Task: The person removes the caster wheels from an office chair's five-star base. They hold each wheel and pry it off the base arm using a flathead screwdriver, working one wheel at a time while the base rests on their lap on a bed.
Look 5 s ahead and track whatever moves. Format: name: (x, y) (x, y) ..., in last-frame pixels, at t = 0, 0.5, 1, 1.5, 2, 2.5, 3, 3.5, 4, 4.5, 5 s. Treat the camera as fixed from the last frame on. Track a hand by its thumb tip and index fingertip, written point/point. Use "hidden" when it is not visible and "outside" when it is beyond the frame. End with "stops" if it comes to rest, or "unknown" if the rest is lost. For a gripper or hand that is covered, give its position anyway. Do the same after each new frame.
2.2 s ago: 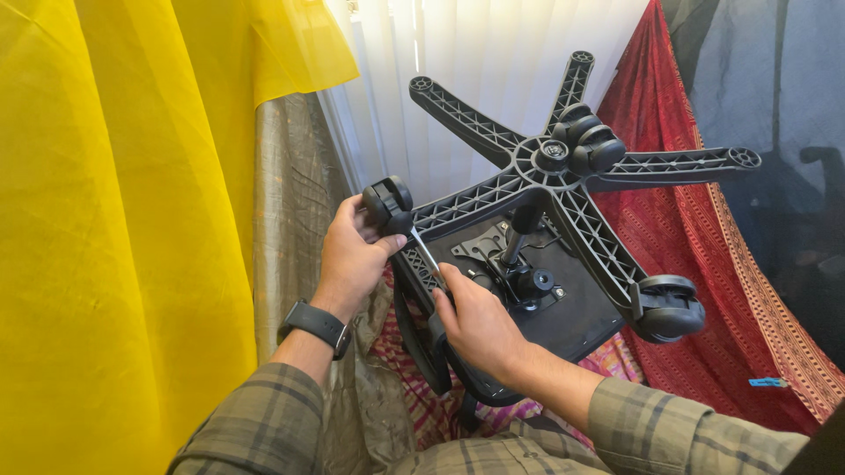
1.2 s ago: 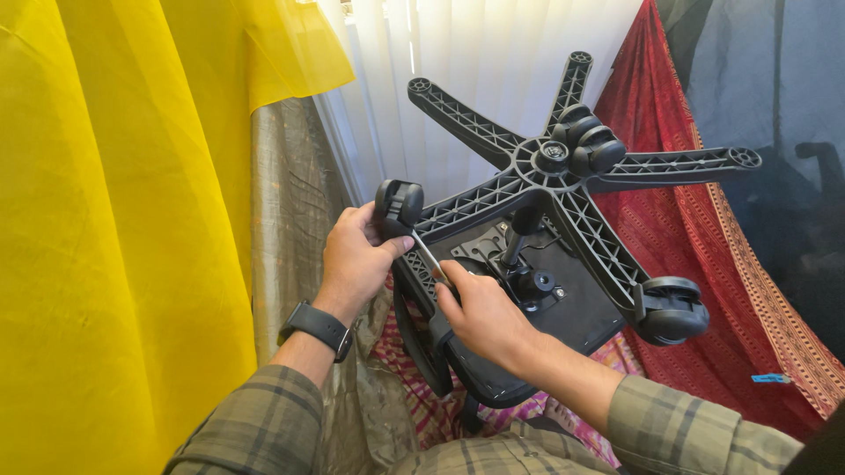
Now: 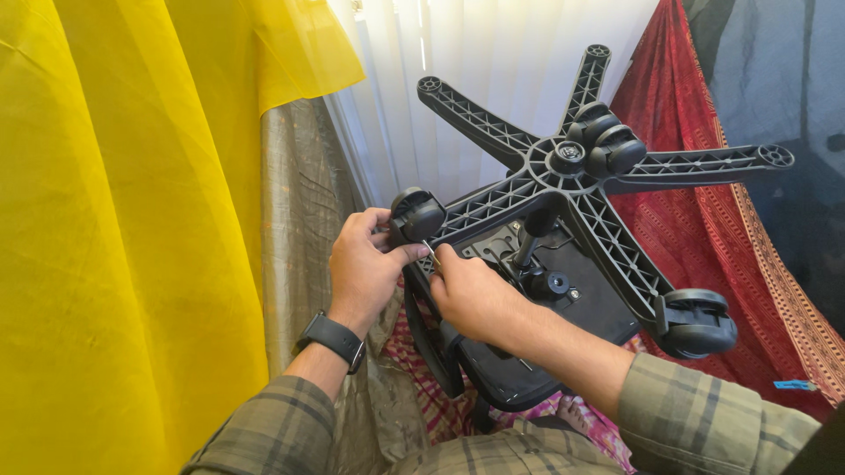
flathead screwdriver with black handle: (445, 274) (442, 277) (436, 278) (431, 277) (466, 278) (456, 284) (437, 288) (434, 283) (438, 296) (485, 337) (475, 301)
black twin caster wheel: (417, 215) (414, 215) (408, 215) (406, 215) (415, 209) (419, 217) (421, 221) (418, 219) (437, 226) (448, 244) (432, 220)
left hand: (423, 250)/(396, 221) (420, 248)/(398, 218) (413, 245)/(392, 214) (414, 242)/(389, 208) (423, 245)/(399, 217) (412, 262)/(403, 218) (416, 266)/(398, 202) (411, 263)/(399, 211) (417, 273)/(415, 232) (436, 281)/(438, 236) (433, 253)/(415, 226)
right hand: (434, 274)/(444, 269) (431, 273)/(441, 273) (422, 273)/(432, 273) (417, 272)/(429, 273) (454, 283)/(468, 288) (439, 290)/(454, 293) (424, 285)/(438, 286) (421, 285)/(436, 286) (436, 306)/(451, 307) (473, 336)/(489, 341) (469, 301)/(481, 323)

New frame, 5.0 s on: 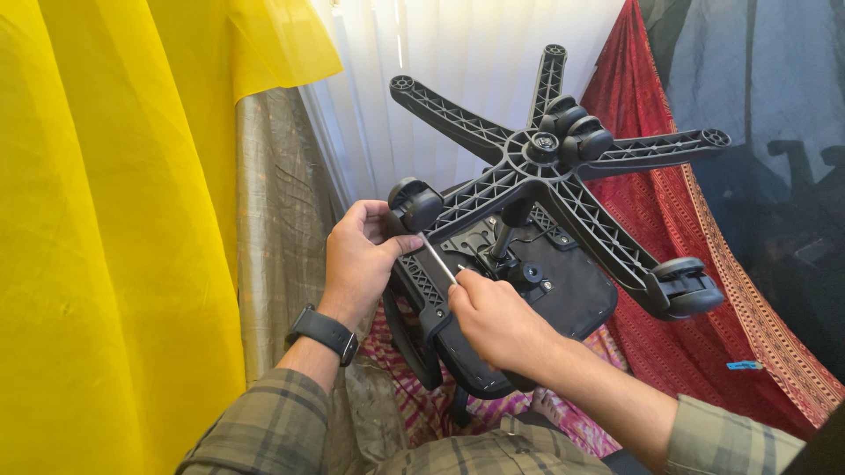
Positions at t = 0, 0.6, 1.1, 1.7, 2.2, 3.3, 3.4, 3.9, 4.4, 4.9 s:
flathead screwdriver with black handle: (458, 286) (448, 280) (440, 280) (446, 272) (437, 272) (454, 275) (453, 274) (433, 273) (420, 267) (429, 264)
black twin caster wheel: (415, 206) (402, 206) (403, 206) (418, 211) (406, 219) (382, 209) (392, 202) (382, 205) (377, 198) (379, 193)
left hand: (415, 240)/(397, 212) (423, 237)/(403, 204) (420, 238)/(405, 200) (414, 245)/(408, 204) (412, 245)/(401, 191) (392, 234)/(383, 204) (400, 239)/(385, 203) (422, 232)/(380, 213) (404, 233)/(375, 208) (402, 226)/(377, 205)
right hand: (453, 285)/(465, 308) (439, 275)/(453, 292) (431, 281)/(443, 287) (430, 264)/(444, 285) (420, 259)/(426, 268) (441, 274)/(461, 299) (438, 271)/(459, 296) (419, 266)/(431, 280) (408, 262)/(416, 276) (422, 262)/(436, 282)

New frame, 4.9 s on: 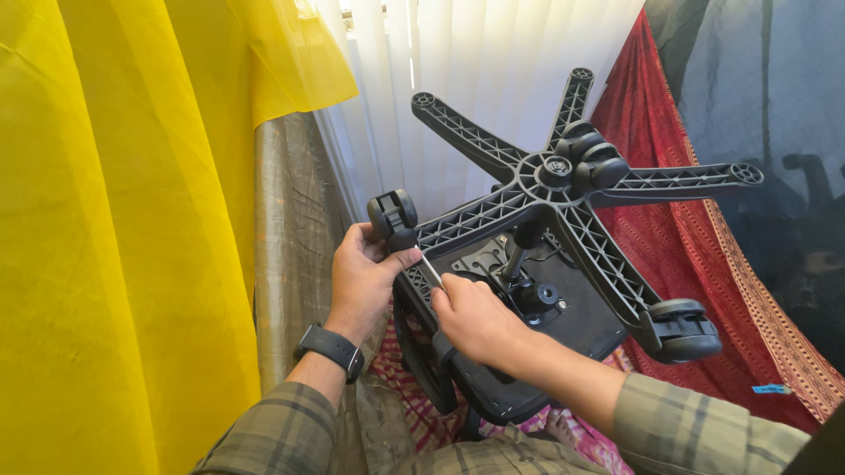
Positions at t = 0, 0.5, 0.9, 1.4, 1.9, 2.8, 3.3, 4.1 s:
flathead screwdriver with black handle: (444, 290) (467, 297) (463, 317) (463, 297) (437, 298) (452, 315) (444, 296) (439, 287)
black twin caster wheel: (392, 218) (403, 221) (415, 223) (406, 221) (402, 218) (414, 220) (428, 225) (418, 232)
black five-star chair base: (552, 177) (554, 176) (559, 178) (565, 175) stops
left hand: (416, 251)/(391, 230) (414, 256)/(403, 229) (409, 254)/(403, 226) (425, 255)/(409, 236) (426, 249)/(405, 225) (419, 255)/(405, 224) (425, 258)/(411, 215) (423, 260)/(414, 232)
right hand: (437, 288)/(451, 308) (454, 303)/(468, 322) (449, 314)/(466, 335) (450, 295)/(470, 324) (429, 296)/(441, 312) (447, 318)/(452, 348) (434, 288)/(441, 317) (428, 280)/(435, 290)

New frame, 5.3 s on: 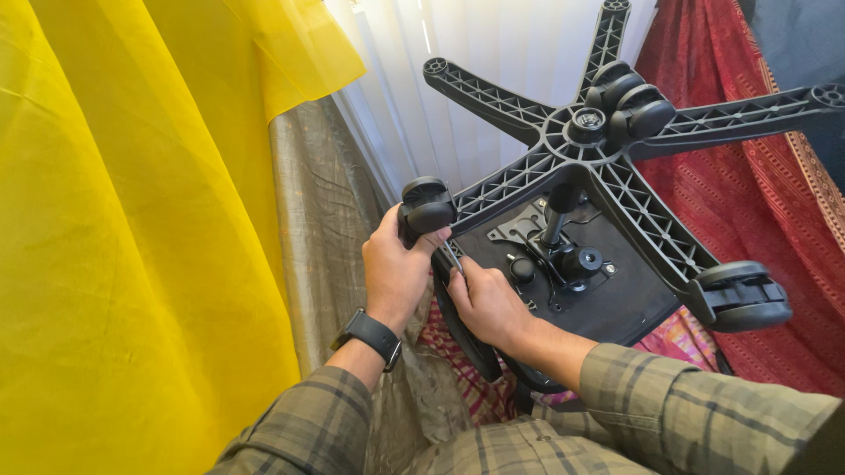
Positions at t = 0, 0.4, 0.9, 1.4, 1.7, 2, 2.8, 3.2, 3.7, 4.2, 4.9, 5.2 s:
flathead screwdriver with black handle: (462, 273) (463, 268) (505, 254) (425, 284) (482, 226) (487, 261) (476, 266) (462, 265) (456, 262) (461, 266) (475, 264) (487, 248)
black twin caster wheel: (426, 208) (423, 209) (423, 218) (415, 217) (412, 200) (417, 197) (407, 199) (404, 194) (407, 194) (406, 189) (418, 196) (424, 191)
black five-star chair base: (582, 133) (580, 133) (580, 135) (562, 140) (561, 140) (567, 139) (564, 137) (567, 137) (563, 134) (569, 133) (571, 133) (577, 130)
left hand: (444, 226)/(430, 211) (459, 235)/(419, 202) (449, 231)/(381, 204) (385, 254)/(364, 243) (439, 234)/(405, 215) (434, 224)/(417, 206) (444, 217)/(418, 218) (438, 205)/(414, 209) (435, 209)/(412, 222) (433, 209)/(408, 212) (446, 218)/(414, 214) (450, 215)/(411, 204)
right hand: (451, 272)/(460, 279) (455, 270)/(459, 274) (484, 251)/(483, 249) (407, 289)/(419, 290) (460, 224)/(466, 234) (482, 260)/(492, 278) (469, 264)/(482, 278) (453, 262)/(464, 275) (446, 257)/(448, 258) (449, 256)/(455, 274) (457, 268)/(480, 282) (465, 266)/(487, 253)

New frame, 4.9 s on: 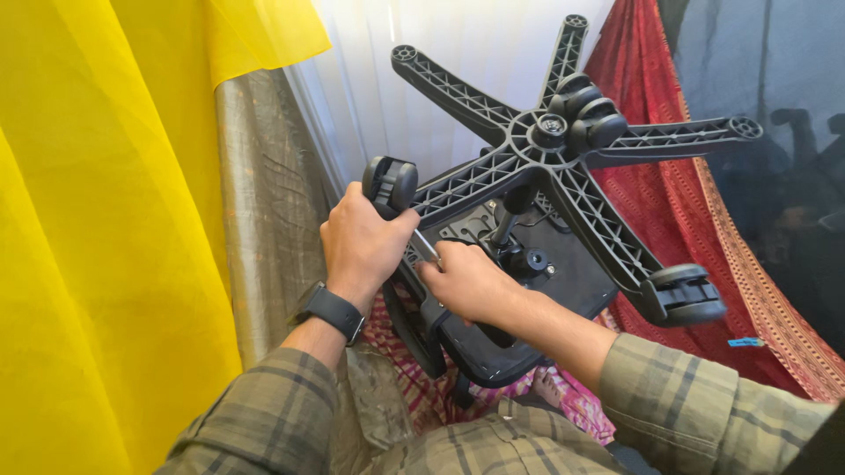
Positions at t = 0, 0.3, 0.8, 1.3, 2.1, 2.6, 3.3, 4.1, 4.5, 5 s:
flathead screwdriver with black handle: (440, 264) (453, 247) (429, 257) (419, 257) (414, 251) (426, 255) (452, 224) (520, 281) (508, 310) (521, 279)
black twin caster wheel: (389, 186) (395, 181) (395, 182) (395, 180) (401, 183) (408, 183) (388, 112) (502, 269) (484, 299) (505, 256)
left hand: (412, 213)/(377, 207) (416, 210)/(373, 196) (420, 200)/(371, 186) (415, 204)/(372, 192) (418, 202)/(379, 190) (425, 200)/(388, 183) (418, 143)/(394, 127) (474, 289)/(468, 278) (469, 301)/(459, 303) (483, 269)/(472, 266)
right hand: (421, 267)/(443, 282) (430, 265)/(453, 253) (404, 272)/(426, 250) (398, 268)/(413, 240) (403, 242)/(409, 226) (405, 249)/(415, 254) (421, 215)/(437, 230) (515, 246)/(498, 276) (484, 294)/(483, 301) (503, 249)/(491, 269)

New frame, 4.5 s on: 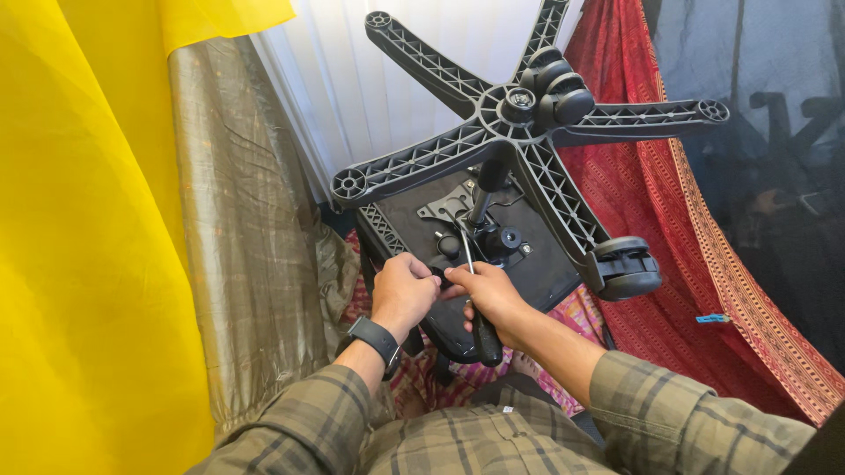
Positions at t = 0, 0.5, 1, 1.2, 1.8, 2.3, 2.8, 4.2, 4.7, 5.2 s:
flathead screwdriver with black handle: (474, 286) (484, 256) (490, 198) (504, 161) (546, 67) (522, 84) (574, 149) (442, 220) (430, 232) (410, 229)
black twin caster wheel: (442, 274) (457, 230) (448, 157) (455, 121) (503, 54) (488, 81) (482, 85) stops
black twin caster wheel: (626, 268) (626, 268) (626, 268) (626, 268) (626, 268) (626, 268) (626, 268) (360, 183) (338, 156) (336, 155)
left hand: (435, 278)/(425, 279) (447, 246)/(436, 243) (433, 199)/(423, 186) (442, 173)/(431, 161) (491, 142)/(477, 104) (455, 163)/(459, 131) (446, 155)/(453, 140) (384, 224)/(375, 189) (361, 192)/(353, 166) (361, 190)/(352, 168)
right hand: (450, 271)/(451, 278) (466, 226)/(456, 246) (448, 179)/(468, 163) (453, 144)/(482, 122) (514, 108)/(528, 50) (514, 117)/(506, 75) (556, 166)/(563, 159) (425, 230)/(420, 216) (418, 251)/(407, 220) (389, 233)/(387, 200)

